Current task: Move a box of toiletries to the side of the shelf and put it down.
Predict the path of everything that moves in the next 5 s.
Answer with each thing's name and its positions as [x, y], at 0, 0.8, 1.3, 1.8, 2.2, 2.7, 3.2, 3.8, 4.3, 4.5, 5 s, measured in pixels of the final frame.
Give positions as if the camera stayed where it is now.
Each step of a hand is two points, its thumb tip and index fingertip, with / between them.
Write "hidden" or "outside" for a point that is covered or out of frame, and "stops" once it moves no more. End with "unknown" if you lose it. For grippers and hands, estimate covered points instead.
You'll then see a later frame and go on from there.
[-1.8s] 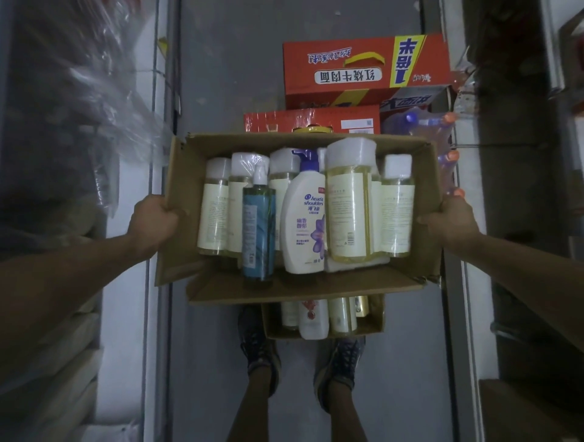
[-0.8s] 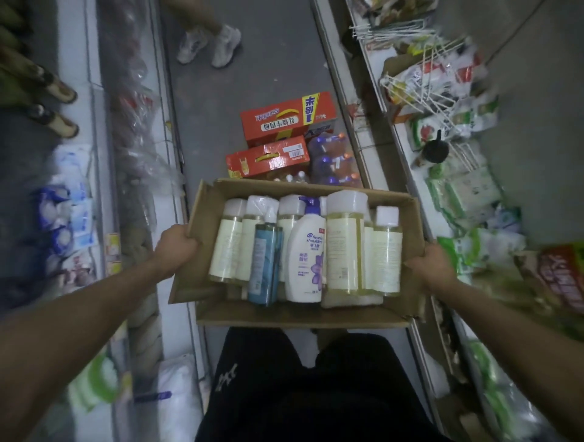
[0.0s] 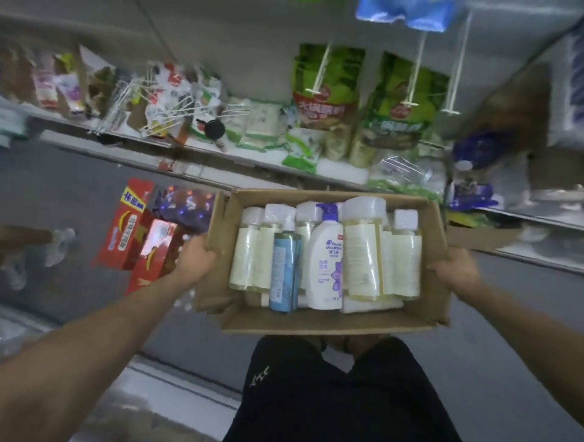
large cardboard box of toiletries with flaps: [325, 262] [518, 320] outside outside outside outside outside outside outside outside outside
left hand: [214, 254]/[217, 251] [488, 228]/[503, 225] outside outside outside outside outside outside outside outside outside
right hand: [432, 268]/[431, 265] outside outside outside outside outside outside outside outside outside outside

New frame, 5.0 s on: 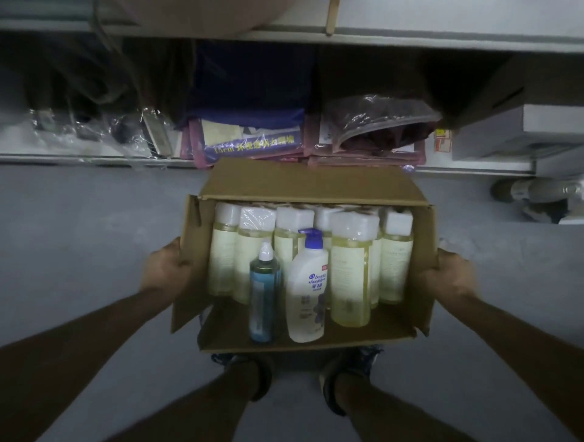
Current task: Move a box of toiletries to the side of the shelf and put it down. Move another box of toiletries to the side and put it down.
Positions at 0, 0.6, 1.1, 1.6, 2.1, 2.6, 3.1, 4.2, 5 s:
left hand: [185, 264]/[186, 254] [191, 263]/[189, 252] [201, 271]/[186, 261] [147, 326]/[148, 311] unknown
right hand: [432, 273]/[428, 272] [427, 271]/[422, 269] [417, 282]/[425, 268] [349, 336]/[343, 309] unknown

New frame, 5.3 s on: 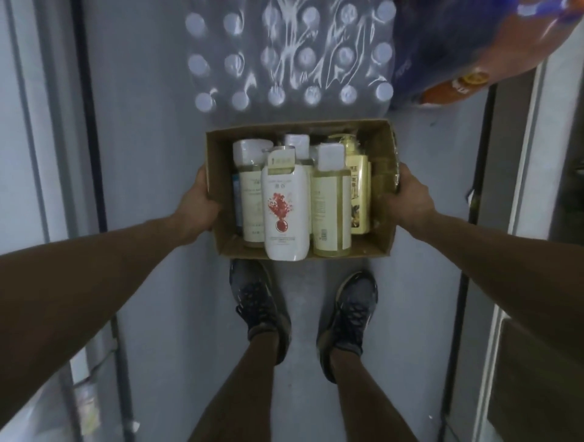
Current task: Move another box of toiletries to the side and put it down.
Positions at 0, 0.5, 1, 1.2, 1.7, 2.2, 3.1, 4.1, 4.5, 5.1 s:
small cardboard box of toiletries: [302, 190] [307, 200] [332, 231] [401, 292] hidden hidden outside outside outside outside
white pump bottle with red print: [286, 206] [294, 217] [310, 260] [367, 393] hidden hidden outside outside outside outside
yellow bottle with white cap: [331, 200] [341, 213] [411, 268] outside hidden hidden hidden outside outside outside
yellow bottle with wide white cap: [253, 193] [258, 204] [243, 235] hidden hidden hidden hidden outside outside outside
yellow bottle with white cap: [299, 150] [308, 156] [365, 140] hidden hidden hidden hidden outside outside outside
left hand: [228, 198]/[215, 163] [219, 211]/[220, 175] [160, 233]/[166, 162] unknown
right hand: [375, 184]/[387, 162] [396, 200]/[394, 186] [512, 243]/[499, 218] outside unknown

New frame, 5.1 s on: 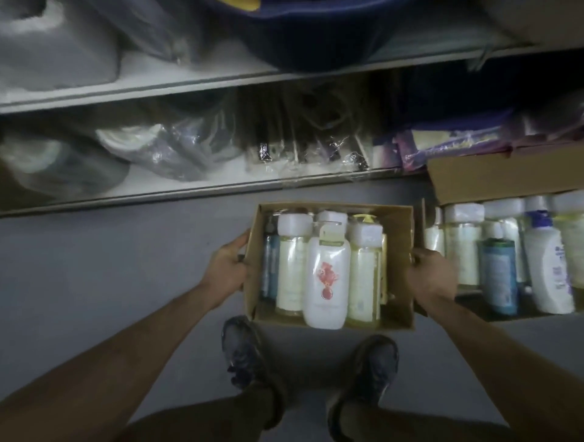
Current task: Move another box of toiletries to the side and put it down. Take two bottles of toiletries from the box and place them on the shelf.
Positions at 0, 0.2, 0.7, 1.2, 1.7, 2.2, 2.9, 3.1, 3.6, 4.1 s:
small cardboard box of toiletries: [330, 266] [327, 262] [320, 258] stops
white pump bottle with red print: [328, 277] [324, 271] [307, 266] [309, 267] [311, 268] [311, 268] [314, 266] [315, 267] [312, 271] [305, 267]
yellow bottle with white cap: [365, 274] [357, 270] [341, 262] [344, 262] [347, 263] [347, 263] [345, 261] [346, 261] [344, 263] [359, 268]
yellow bottle with wide white cap: [292, 264] [293, 260] [280, 256] [284, 259] [287, 255] [287, 255] [287, 255] [287, 255] [287, 255] hidden
yellow bottle with white cap: [332, 219] [328, 220] [317, 220] [318, 221] [319, 222] [319, 222] [319, 222] [319, 222] [319, 222] hidden
left hand: [250, 271]/[263, 229] [256, 264]/[265, 227] [255, 264]/[257, 228] [262, 271]/[255, 238] [268, 307]/[257, 283] [288, 307]/[281, 288] [329, 276]/[293, 257] [330, 277]/[295, 258] [321, 280]/[301, 255] [315, 285]/[295, 245]
right hand: [414, 267]/[407, 258] [404, 265]/[398, 262] [396, 260]/[391, 246] [390, 257]/[389, 248] [410, 316]/[402, 297] [362, 307]/[366, 284] [331, 271]/[362, 261] [331, 273]/[360, 262] [333, 273]/[349, 264] [344, 290]/[363, 260]

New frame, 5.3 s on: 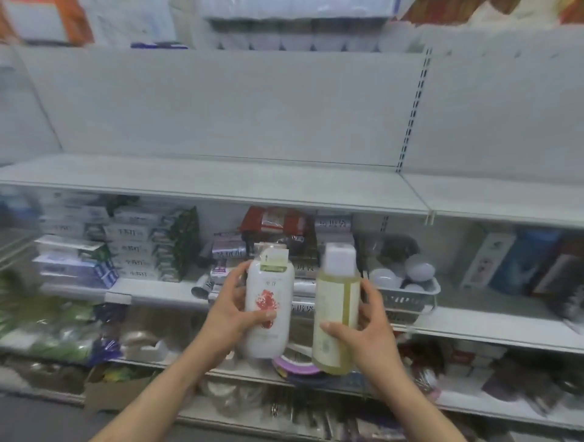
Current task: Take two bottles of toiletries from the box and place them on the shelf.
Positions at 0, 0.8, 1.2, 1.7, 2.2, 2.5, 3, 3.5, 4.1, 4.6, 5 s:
white pump bottle with red print: [269, 303] [233, 137] [244, 134] [238, 131] [209, 125] [207, 129] [203, 129] [201, 127] [197, 133] stops
yellow bottle with white cap: [336, 310] [312, 155] [303, 144] [294, 145] [263, 138] [253, 133] [251, 132] [247, 129] stops
left hand: [276, 319]/[254, 266] [244, 150]/[221, 105] [251, 146]/[235, 107] [247, 140]/[225, 106] [216, 134]/[197, 102] [213, 138]/[196, 108] [210, 139]/[192, 108] [208, 136]/[191, 106] [204, 145]/[197, 123] [205, 150]/[195, 120] [208, 157]/[186, 109]
right hand: [323, 327]/[357, 279] [295, 165]/[329, 133] [284, 150]/[316, 129] [284, 169]/[300, 150] [251, 161]/[269, 151] [239, 155]/[260, 147] [235, 155]/[258, 146] [250, 142]/[255, 145] [211, 149]/[217, 137] [234, 154]/[236, 149] [241, 158]/[242, 152]

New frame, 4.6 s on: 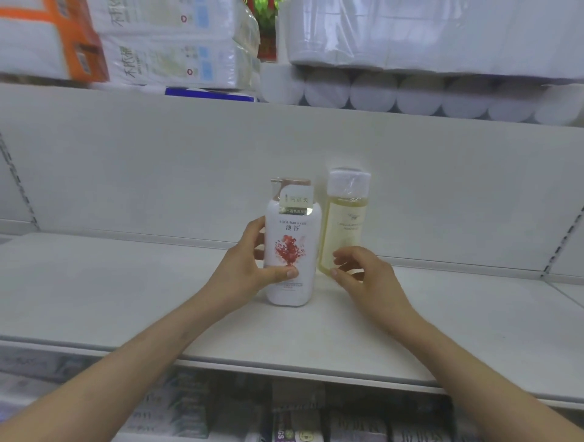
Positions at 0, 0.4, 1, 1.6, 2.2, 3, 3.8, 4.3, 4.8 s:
white pump bottle with red print: [291, 246] [293, 244] [300, 221] [300, 218] [338, 236] hidden hidden hidden hidden
yellow bottle with white cap: [344, 222] [344, 222] [343, 223] [343, 222] [384, 241] hidden hidden hidden hidden
left hand: [298, 271]/[278, 216] [296, 276]/[267, 201] [300, 249]/[279, 187] [300, 250]/[277, 187] [389, 321]/[354, 257] outside outside outside outside
right hand: [335, 269]/[335, 259] [341, 271]/[340, 260] [336, 257]/[358, 228] [334, 257]/[356, 232] [401, 322]/[417, 273] outside outside outside outside

